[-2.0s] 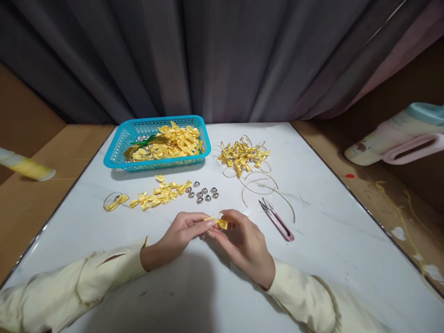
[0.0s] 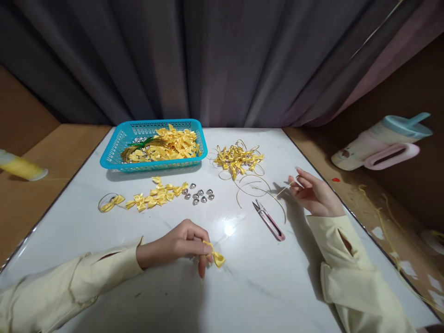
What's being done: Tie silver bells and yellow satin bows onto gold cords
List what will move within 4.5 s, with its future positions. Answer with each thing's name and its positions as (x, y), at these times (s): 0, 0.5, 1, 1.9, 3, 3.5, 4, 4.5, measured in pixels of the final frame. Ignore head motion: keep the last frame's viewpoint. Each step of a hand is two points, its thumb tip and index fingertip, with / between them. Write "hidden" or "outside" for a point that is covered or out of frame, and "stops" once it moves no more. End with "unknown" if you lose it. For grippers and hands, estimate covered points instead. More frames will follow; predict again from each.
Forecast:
needle with yellow thread: (281, 192) (275, 193) (265, 192) hidden (236, 188) (224, 244) (228, 241) (229, 240)
right hand: (293, 170)/(300, 172) (283, 168)/(289, 176) (275, 183)/(271, 173) unknown

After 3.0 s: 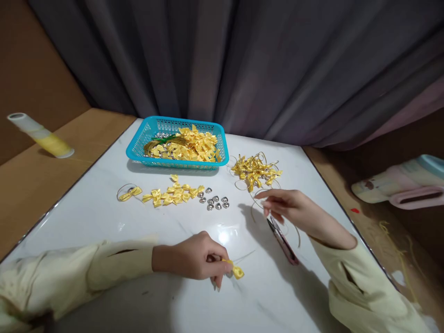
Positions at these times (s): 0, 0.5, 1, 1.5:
needle with yellow thread: (257, 203) (238, 258) (241, 256) (242, 254)
left hand: (233, 268)/(227, 284) (230, 266)/(223, 282) (227, 266)/(218, 281) (226, 266)/(217, 280)
right hand: (263, 201)/(258, 201) (233, 200)/(231, 205) (226, 195)/(219, 199) (218, 200)/(212, 203)

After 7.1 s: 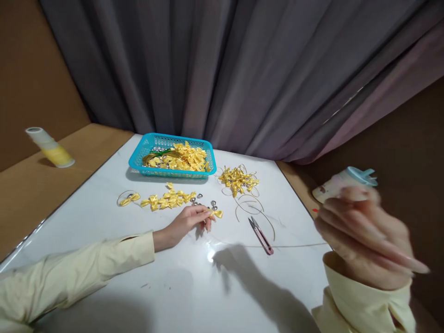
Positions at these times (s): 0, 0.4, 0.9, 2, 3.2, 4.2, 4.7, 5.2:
yellow satin bow: (216, 214) (217, 215) (217, 216) (217, 215) (217, 217) (214, 222) stops
needle with yellow thread: hidden (230, 219) (221, 220) (218, 222) (218, 223) (218, 229) stops
left hand: (213, 212)/(212, 224) (213, 214)/(213, 227) (213, 212)/(212, 225) (214, 213)/(211, 227) (214, 214)/(212, 228) (212, 224)/(206, 238) stops

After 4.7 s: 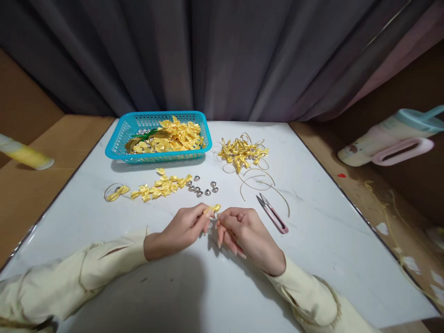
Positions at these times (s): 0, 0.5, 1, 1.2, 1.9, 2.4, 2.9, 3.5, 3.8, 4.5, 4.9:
yellow satin bow: (213, 209) (213, 210) (215, 209) (214, 205) (216, 209) (217, 210) (229, 232) (233, 243) (241, 273) (229, 238) (224, 221)
needle with yellow thread: (216, 217) (216, 217) (215, 214) (215, 212) (212, 205) hidden hidden (225, 229) (237, 228) (265, 183) (268, 176)
left hand: (210, 213)/(206, 227) (210, 213)/(204, 228) (209, 213)/(207, 228) (206, 210)/(206, 222) (208, 213)/(206, 228) (207, 215)/(207, 230) (221, 229)/(214, 255) (226, 239)/(215, 268) (224, 263)/(214, 296) (219, 234)/(215, 259) (215, 220)/(217, 240)
right hand: (218, 217)/(217, 233) (216, 215)/(216, 235) (214, 213)/(212, 230) (214, 219)/(212, 230) (212, 217)/(210, 235) (214, 216)/(219, 230) (222, 214)/(213, 200) (223, 226)/(213, 202) (234, 200)/(232, 188) (276, 158)/(284, 158) (279, 133)/(289, 137)

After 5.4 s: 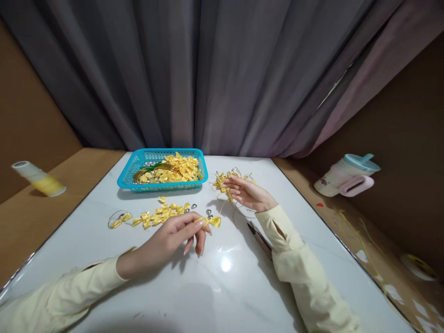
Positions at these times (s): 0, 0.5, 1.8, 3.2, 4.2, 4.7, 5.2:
yellow satin bow: (212, 221) (208, 216) (206, 210) (203, 211) (201, 210) (206, 219) (207, 222)
silver bell: hidden hidden (204, 217) (203, 226) (202, 219) (206, 231) (206, 229)
needle with yellow thread: (228, 198) hidden (217, 205) stops
left hand: (203, 220)/(205, 238) (201, 215)/(201, 235) (197, 210)/(205, 220) (198, 209)/(205, 221) (195, 216)/(201, 220) (199, 219)/(206, 227) (198, 221)/(201, 233)
right hand: (228, 179)/(225, 182) (209, 225)/(209, 227) (217, 203)/(219, 211) (219, 198)/(223, 205) (216, 200)/(223, 207) (213, 204)/(220, 210) (216, 202)/(221, 208)

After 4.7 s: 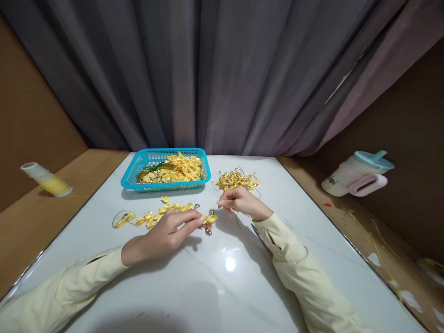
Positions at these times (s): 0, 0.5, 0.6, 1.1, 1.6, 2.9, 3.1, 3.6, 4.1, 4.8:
yellow satin bow: (209, 219) (209, 222) (209, 222) (210, 225) (210, 226) (204, 212) (204, 211) (206, 213) (207, 220) (208, 222)
silver bell: (208, 231) (209, 229) (209, 229) (206, 233) (208, 235) (204, 219) (204, 218) (208, 221) (202, 225) (203, 228)
needle with yellow thread: (219, 204) (220, 201) (220, 201) (222, 200) (222, 199) (229, 234) (227, 233) (230, 235) (233, 246) (203, 243)
left hand: (201, 219)/(209, 227) (200, 221)/(203, 233) (200, 221)/(203, 234) (202, 223)/(208, 238) (204, 227)/(209, 245) (204, 214)/(204, 233) (202, 212)/(206, 232) (201, 205)/(204, 219) (204, 212)/(201, 223) (203, 214)/(200, 222)
right hand: (216, 203)/(222, 209) (219, 201)/(224, 208) (219, 201)/(224, 208) (221, 199)/(225, 205) (220, 197)/(225, 203) (210, 214)/(211, 228) (210, 212)/(212, 227) (211, 215)/(216, 230) (211, 233)/(216, 239) (208, 229)/(214, 238)

